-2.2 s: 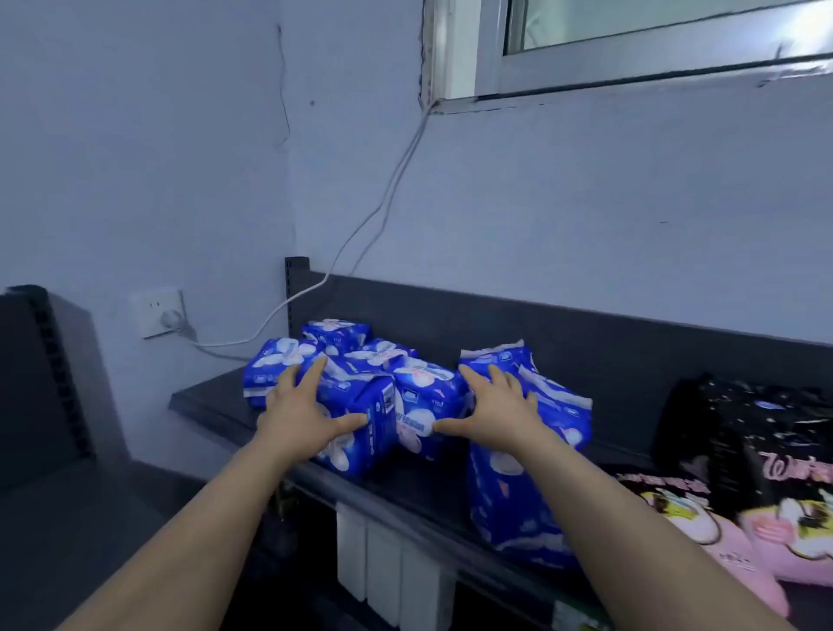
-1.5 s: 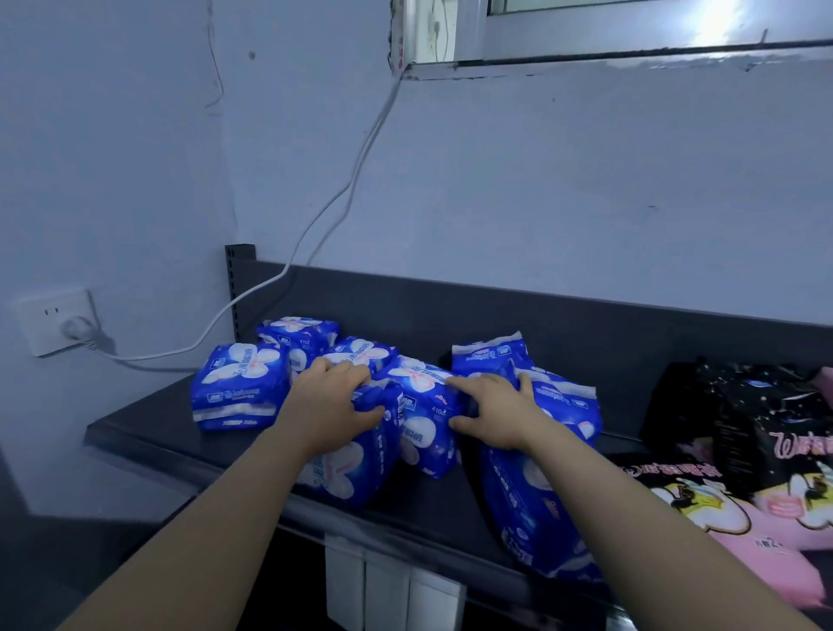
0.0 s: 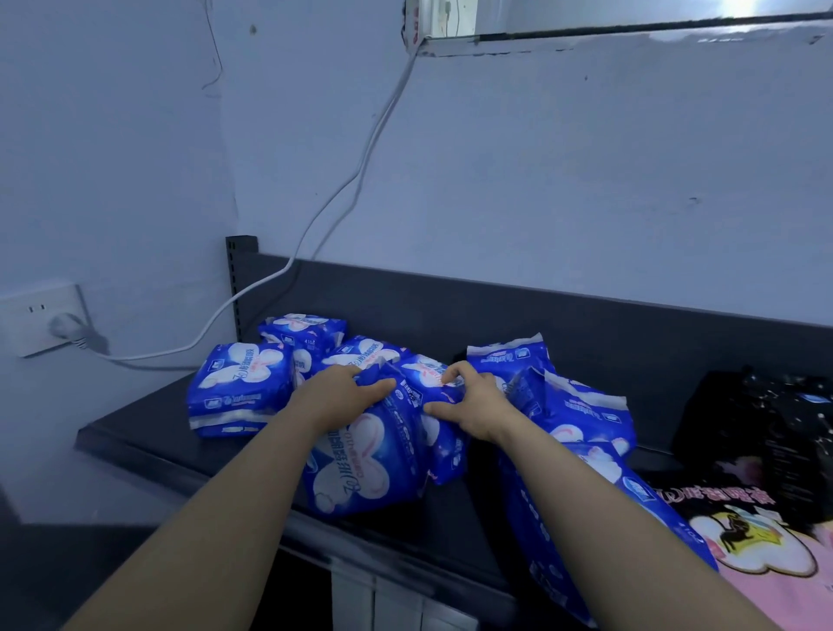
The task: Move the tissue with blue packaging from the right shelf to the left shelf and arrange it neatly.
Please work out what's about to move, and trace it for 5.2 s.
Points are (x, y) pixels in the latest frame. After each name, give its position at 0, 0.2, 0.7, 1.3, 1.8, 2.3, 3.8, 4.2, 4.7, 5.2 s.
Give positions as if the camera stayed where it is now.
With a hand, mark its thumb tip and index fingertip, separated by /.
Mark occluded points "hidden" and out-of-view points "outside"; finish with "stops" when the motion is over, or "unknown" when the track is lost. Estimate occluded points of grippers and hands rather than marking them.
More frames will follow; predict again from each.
blue tissue pack: (367, 449) (364, 450) (384, 465) (419, 470) (405, 476) (411, 474) (401, 474) (406, 474) (364, 475) (330, 607)
blue tissue pack: (435, 416) (431, 414) (447, 411) (472, 406) (465, 400) (462, 400) (435, 373) (435, 369) (392, 353) (344, 407)
blue tissue pack: (586, 514) (586, 514) (586, 514) (589, 533) (571, 531) (580, 528) (561, 514) (572, 518) stops
blue tissue pack: (579, 416) (579, 416) (579, 416) (579, 416) (579, 416) (579, 416) (533, 399) (519, 412) (559, 417) (559, 417)
left hand: (392, 378)/(356, 367) (384, 375)/(353, 382) (408, 384)/(378, 408) (459, 412)/(446, 367) (470, 407)/(422, 379) (451, 437)/(419, 378) (433, 420)/(404, 383) (430, 416)/(401, 380) (379, 409)/(354, 375) (340, 512)/(284, 455)
right hand: (422, 405)/(442, 383) (421, 407)/(444, 364) (448, 391)/(467, 356) (527, 445)/(568, 388) (516, 441)/(553, 387) (537, 486)/(559, 396) (561, 400)/(558, 397) (534, 396)/(541, 368) (426, 359)/(430, 337) (387, 402)/(377, 357)

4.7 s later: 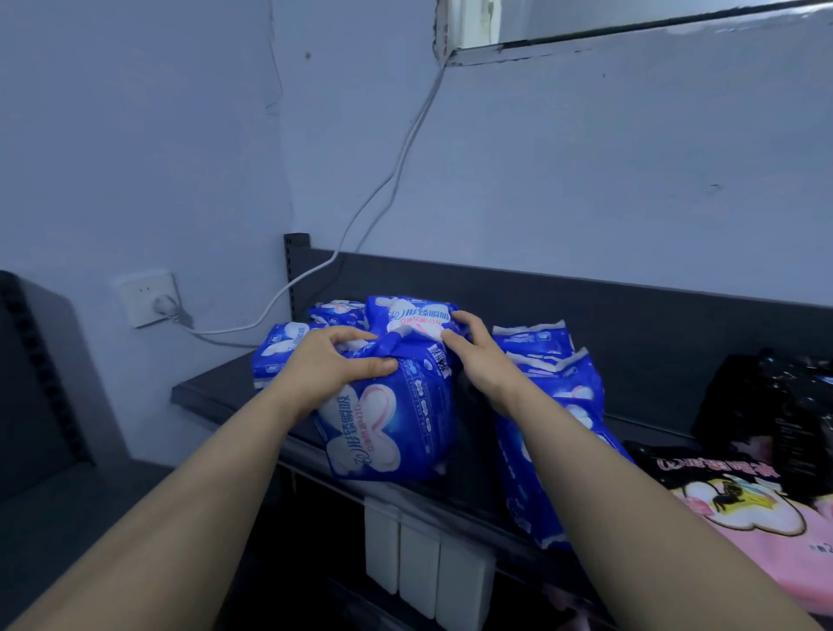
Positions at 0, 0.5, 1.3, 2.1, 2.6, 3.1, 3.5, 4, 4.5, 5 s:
blue tissue pack: (384, 416) (356, 497) hidden hidden hidden hidden hidden hidden hidden hidden
blue tissue pack: (413, 324) (371, 357) hidden hidden hidden hidden hidden hidden hidden hidden
left hand: (397, 363)/(379, 339) (356, 418)/(321, 384) unknown
right hand: (440, 329)/(447, 313) (398, 351)/(395, 322) unknown

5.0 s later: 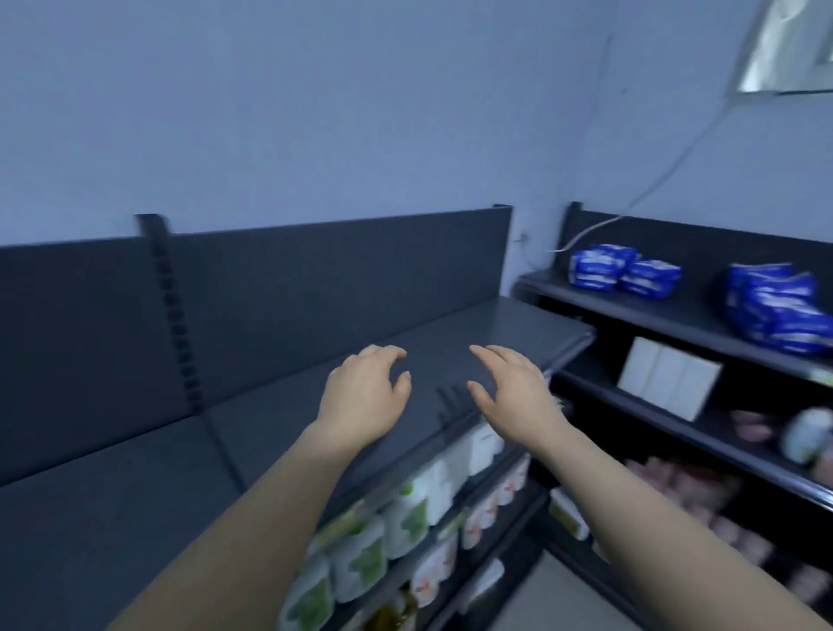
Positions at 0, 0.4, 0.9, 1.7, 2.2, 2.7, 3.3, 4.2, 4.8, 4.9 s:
blue tissue pack: (651, 277) (651, 277) (651, 277) (651, 277) (651, 277) (655, 280) (663, 281) (694, 309) (688, 285) (676, 284)
blue tissue pack: (787, 323) (787, 323) (787, 323) (787, 323) (787, 323) (762, 321) (764, 320) (773, 321) (772, 291) (768, 286)
left hand: (405, 368)/(404, 348) (625, 348)/(619, 337) (695, 306)/(693, 298) (704, 281)/(699, 277) (692, 277)/(681, 270) (680, 281)/(660, 264) (680, 282)/(666, 268) (722, 285)/(690, 276) (726, 272)/(676, 259) (719, 274)/(664, 259)
right hand: (471, 380)/(473, 344) (699, 372)/(701, 343) (769, 337)/(782, 315) (786, 298)/(814, 283) (748, 295)/(783, 278) (740, 291)/(774, 278) (753, 289)/(797, 275) (773, 299)/(795, 317) (772, 280)/(794, 280) (766, 279)/(787, 275)

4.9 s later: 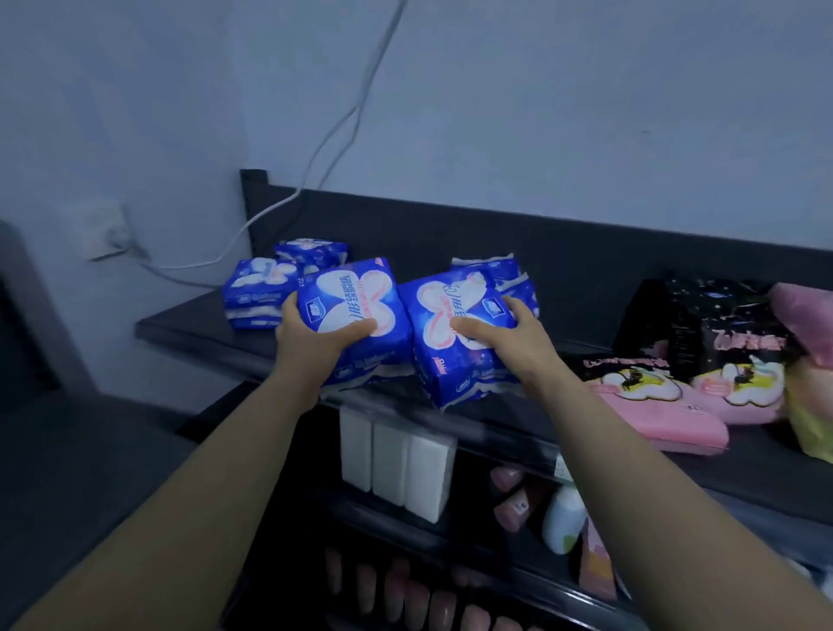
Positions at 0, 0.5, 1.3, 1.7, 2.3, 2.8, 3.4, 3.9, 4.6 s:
blue tissue pack: (353, 321) outside hidden hidden hidden hidden hidden hidden hidden
blue tissue pack: (459, 334) (203, 449) hidden hidden hidden hidden hidden hidden hidden
left hand: (377, 322)/(305, 288) (6, 491)/outside unknown
right hand: (454, 321)/(491, 298) (186, 424)/(241, 356) unknown

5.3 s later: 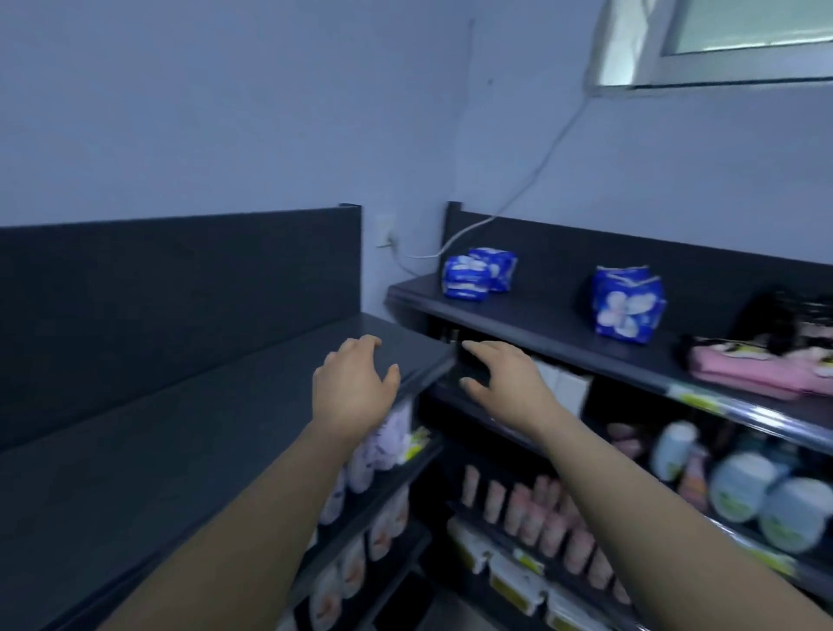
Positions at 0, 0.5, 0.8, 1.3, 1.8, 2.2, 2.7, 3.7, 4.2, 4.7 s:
blue tissue pack: (466, 277) (466, 277) (466, 277) (466, 277) (471, 277) (469, 280) (473, 281) (441, 301) (235, 381) hidden
blue tissue pack: (493, 267) (493, 267) (493, 267) (493, 267) (495, 264) (492, 269) (505, 275) (474, 285) (285, 326) outside
left hand: (392, 360)/(376, 337) (490, 314)/(477, 303) (481, 274)/(470, 268) (470, 263)/(451, 263) (480, 262)/(449, 269) (479, 266)/(457, 272) (478, 271)/(459, 271) (443, 288)/(413, 283) (235, 360)/(168, 367) unknown
right hand: (461, 380)/(465, 342) (555, 339)/(558, 314) (533, 292)/(538, 272) (510, 271)/(518, 253) (500, 260)/(508, 243) (492, 265)/(500, 251) (501, 271)/(514, 257) (474, 284)/(489, 259) (289, 330)/(300, 283) unknown

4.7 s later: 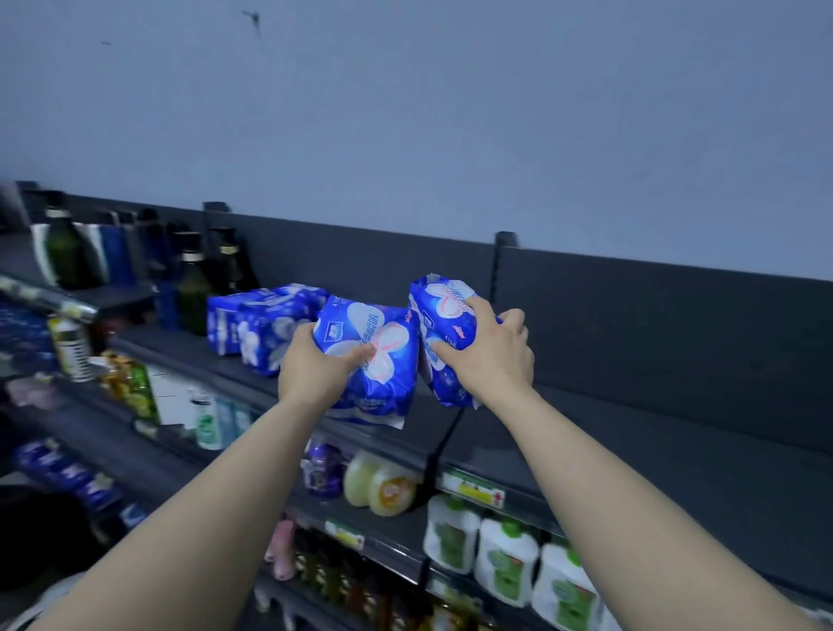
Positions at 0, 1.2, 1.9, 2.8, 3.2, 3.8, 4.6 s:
blue tissue pack: (368, 359) (270, 269) (267, 271) hidden hidden hidden hidden
blue tissue pack: (446, 337) (322, 273) (318, 276) hidden hidden hidden hidden
left hand: (372, 342)/(334, 333) (273, 255)/(245, 260) (272, 251)/(257, 248) (582, 386)/(585, 363) outside unknown
right hand: (432, 337)/(469, 301) (309, 267)/(330, 246) (314, 266)/(332, 247) (627, 429)/(666, 404) outside unknown

